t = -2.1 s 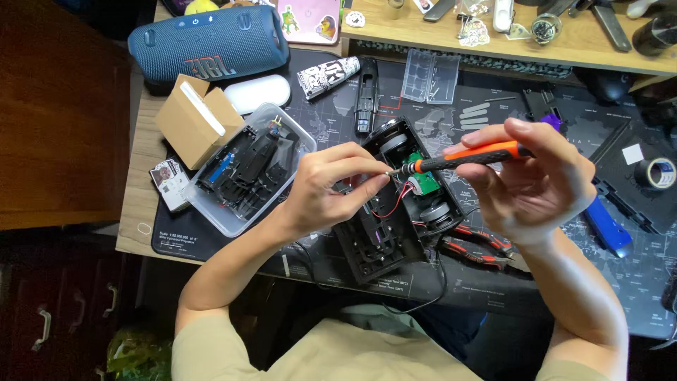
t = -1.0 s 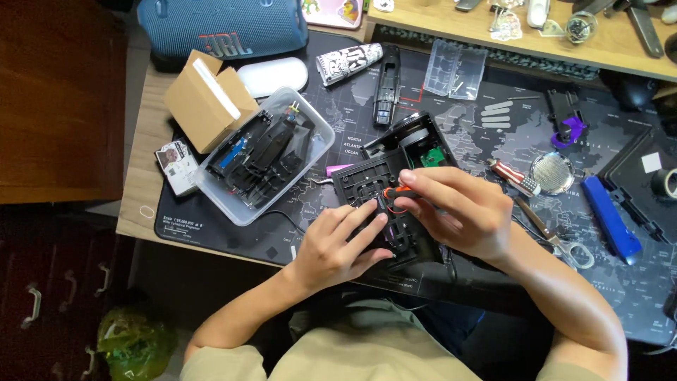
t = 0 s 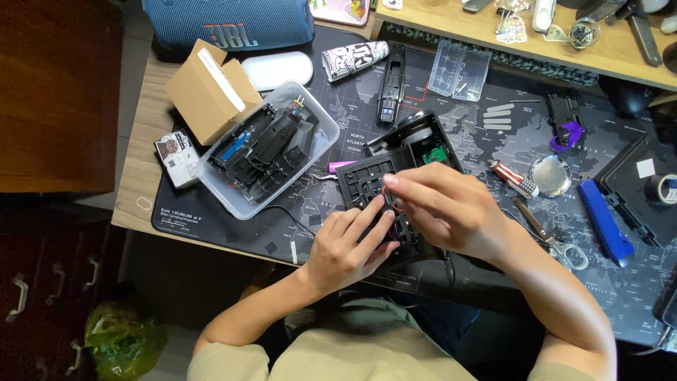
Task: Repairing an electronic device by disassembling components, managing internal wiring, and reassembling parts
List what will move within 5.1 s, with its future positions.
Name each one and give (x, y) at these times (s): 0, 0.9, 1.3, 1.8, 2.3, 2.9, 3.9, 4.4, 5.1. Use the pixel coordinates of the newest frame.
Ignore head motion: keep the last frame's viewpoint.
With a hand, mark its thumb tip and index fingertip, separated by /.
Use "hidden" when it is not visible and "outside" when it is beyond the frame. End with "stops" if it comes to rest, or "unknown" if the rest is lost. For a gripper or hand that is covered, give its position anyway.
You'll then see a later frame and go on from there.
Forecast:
orange and black screwdriver: (396, 189) (391, 189) hidden hidden hidden hidden hidden hidden outside
black battery holder panel: (381, 201) (380, 201) (382, 204) (381, 203) (380, 203) (383, 203) (384, 204) (386, 207) (416, 245)
left hand: (395, 239)/(394, 213) (397, 237)/(396, 212) (396, 236)/(396, 213) (397, 238)/(396, 215) (397, 238)/(396, 215) (398, 237)/(396, 217) (400, 237)/(398, 214) (402, 239)/(400, 216) (428, 212)/(414, 185)
right hand: (402, 194)/(386, 185) (393, 186)/(373, 170) (397, 198)/(371, 186) (390, 198)/(383, 195) (399, 194)/(376, 191) (391, 201)/(380, 194) (394, 192)/(382, 188) (393, 194)/(385, 187) outside

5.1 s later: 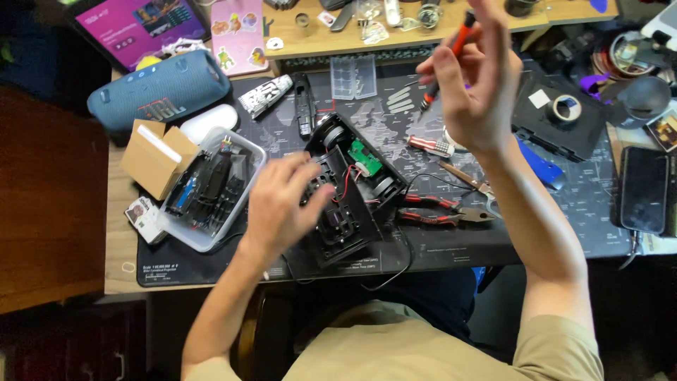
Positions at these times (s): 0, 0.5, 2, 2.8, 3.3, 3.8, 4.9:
orange and black screwdriver: (449, 58) hidden (461, 82) (479, 72) (493, 61) hidden (472, 93)
small flat black plastic plate: (448, 76) (448, 76) (431, 85) (453, 94) (444, 96) stops
left hand: (333, 186)/(319, 169) (318, 162)/(313, 120) (349, 160)/(347, 155) (315, 157)/(337, 136) (360, 151)/(363, 123) (369, 238)/(380, 231) (462, 210)/(448, 210)
right hand: (444, 45)/outside (506, 20)/(470, 21) (429, 91)/(425, 55) (458, 78)/(457, 62) (468, 78)/(480, 47) (429, 143)/(452, 138) (501, 201)/(497, 172)

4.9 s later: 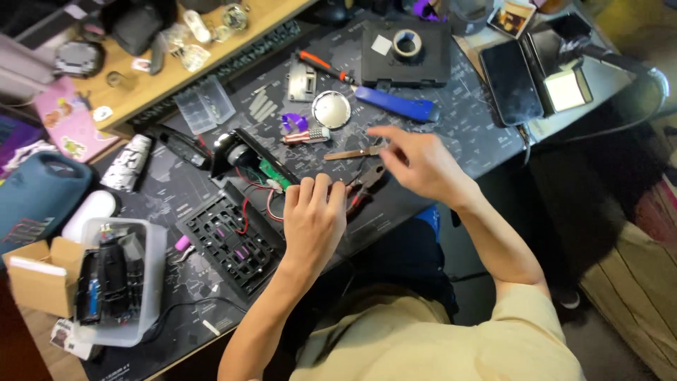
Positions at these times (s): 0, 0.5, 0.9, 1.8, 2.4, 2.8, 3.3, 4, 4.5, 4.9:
black speaker housing with green circuit board: (264, 175) (264, 175) (264, 175) (266, 184) (249, 195) (247, 203) (242, 204) (247, 200) (250, 196) (251, 196)
black charging cable: (358, 175) (345, 203) (308, 176) (303, 187) (298, 214) (295, 216) (282, 237) (266, 249) (272, 246) (274, 244)
left hand: (347, 185)/(336, 190) (302, 206)/(303, 207) (309, 198)/(301, 198) (226, 156)/(220, 136) (231, 194)/(187, 160) (225, 211)/(196, 151) (221, 207)/(192, 153) (225, 202)/(195, 154) (228, 194)/(198, 152) (228, 191)/(198, 152)
right hand: (383, 157)/(366, 133) (349, 139)/(326, 146) (277, 143)/(256, 131) (264, 143)/(254, 140) (253, 169)/(237, 170) (260, 178)/(246, 175) (253, 183)/(246, 193) (233, 201)/(245, 203) (236, 198)/(245, 200) (235, 198)/(244, 197)

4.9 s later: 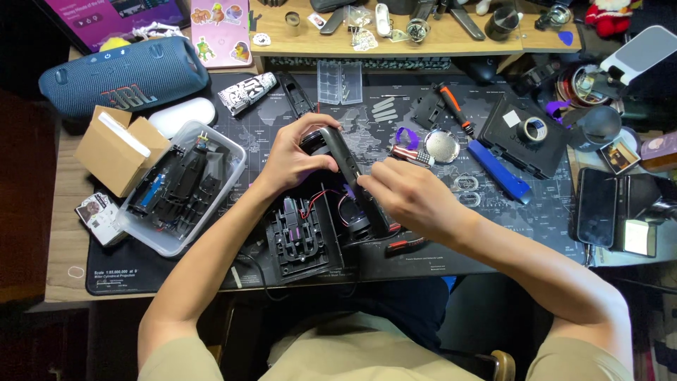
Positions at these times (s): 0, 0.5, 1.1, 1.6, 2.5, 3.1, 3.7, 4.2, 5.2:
black speaker housing with green circuit board: (351, 183) (348, 178) (348, 164) (361, 154) (356, 158) (357, 162) (359, 166) stops
black charging cable: (381, 239) (400, 223) (396, 215) (428, 165) (409, 136) (410, 139) (407, 159) (401, 162) (407, 161)
white patterned power bank: (100, 219) (100, 219) (100, 219) (100, 219) (100, 219) (63, 250) (201, 239) (257, 179) (274, 148)
left hand: (344, 169)/(338, 122) (339, 171)/(335, 117) (333, 162)/(320, 108) (321, 118)/(315, 91) (75, 191)/(60, 158) (89, 271)/(30, 223) (216, 263)/(182, 206) (256, 210)/(257, 147) (277, 171)/(283, 107)
right hand: (366, 181)/(370, 184) (393, 175)/(368, 141) (391, 183)/(361, 149) (416, 148)/(372, 144) (396, 156)/(364, 150) (396, 156)/(366, 149) (394, 161)/(369, 148) (395, 163)/(374, 146) (397, 161)/(379, 147)

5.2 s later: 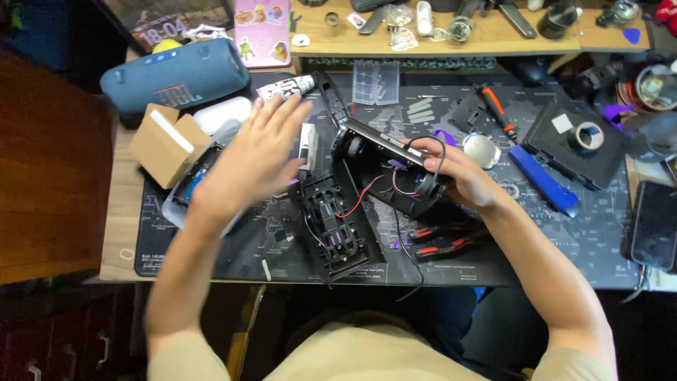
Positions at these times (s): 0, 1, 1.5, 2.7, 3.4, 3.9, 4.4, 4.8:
black speaker housing with green circuit board: (391, 167) (398, 173) (395, 180) (377, 171) (384, 171) stops
black charging cable: (439, 164) (421, 189) hidden (414, 183) (435, 182) (426, 185) (417, 186) (420, 182)
left hand: (306, 169)/(315, 106) (379, 163)/(380, 149) (380, 167)/(384, 152) (375, 177)/(387, 160) (377, 177)/(389, 160) (376, 178)/(389, 161) (374, 175)/(388, 160) (367, 172)/(390, 155)
right hand: (429, 163)/(411, 148) (420, 184)/(407, 172) (409, 186)/(401, 156) (394, 164)/(390, 164) (404, 162)/(398, 164) (407, 162)/(399, 166) stops

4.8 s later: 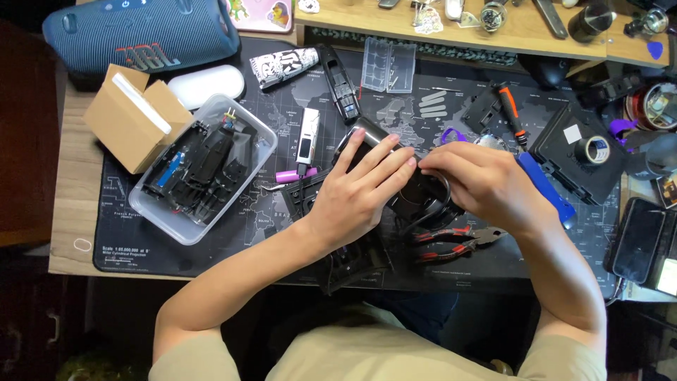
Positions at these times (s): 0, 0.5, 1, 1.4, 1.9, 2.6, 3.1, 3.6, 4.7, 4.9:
black speaker housing with green circuit board: (404, 175) (404, 174) (407, 171) (392, 192) (391, 189) (391, 189) (392, 191) (390, 190) (395, 180) (394, 183)
black charging cable: (444, 194) (447, 196) (448, 193) (423, 187) (430, 197) (433, 197) (438, 197) (440, 193) (447, 188) (448, 188)
left hand: (386, 177)/(415, 161) (389, 173)/(416, 159) (394, 173)/(413, 162) (390, 173)/(408, 163) (418, 227)/(397, 149) (406, 235)/(388, 149) (406, 235)/(388, 151) (408, 234)/(388, 146) (397, 200)/(390, 139) (385, 175)/(385, 134)
right hand: (433, 165)/(424, 169) (433, 160)/(426, 166) (431, 158)/(423, 165) (405, 174)/(404, 171) (408, 179)/(404, 172) (405, 177)/(407, 172) (408, 181)/(407, 175) (408, 180)/(405, 172) (416, 172)/(412, 172) (416, 174)/(412, 172)

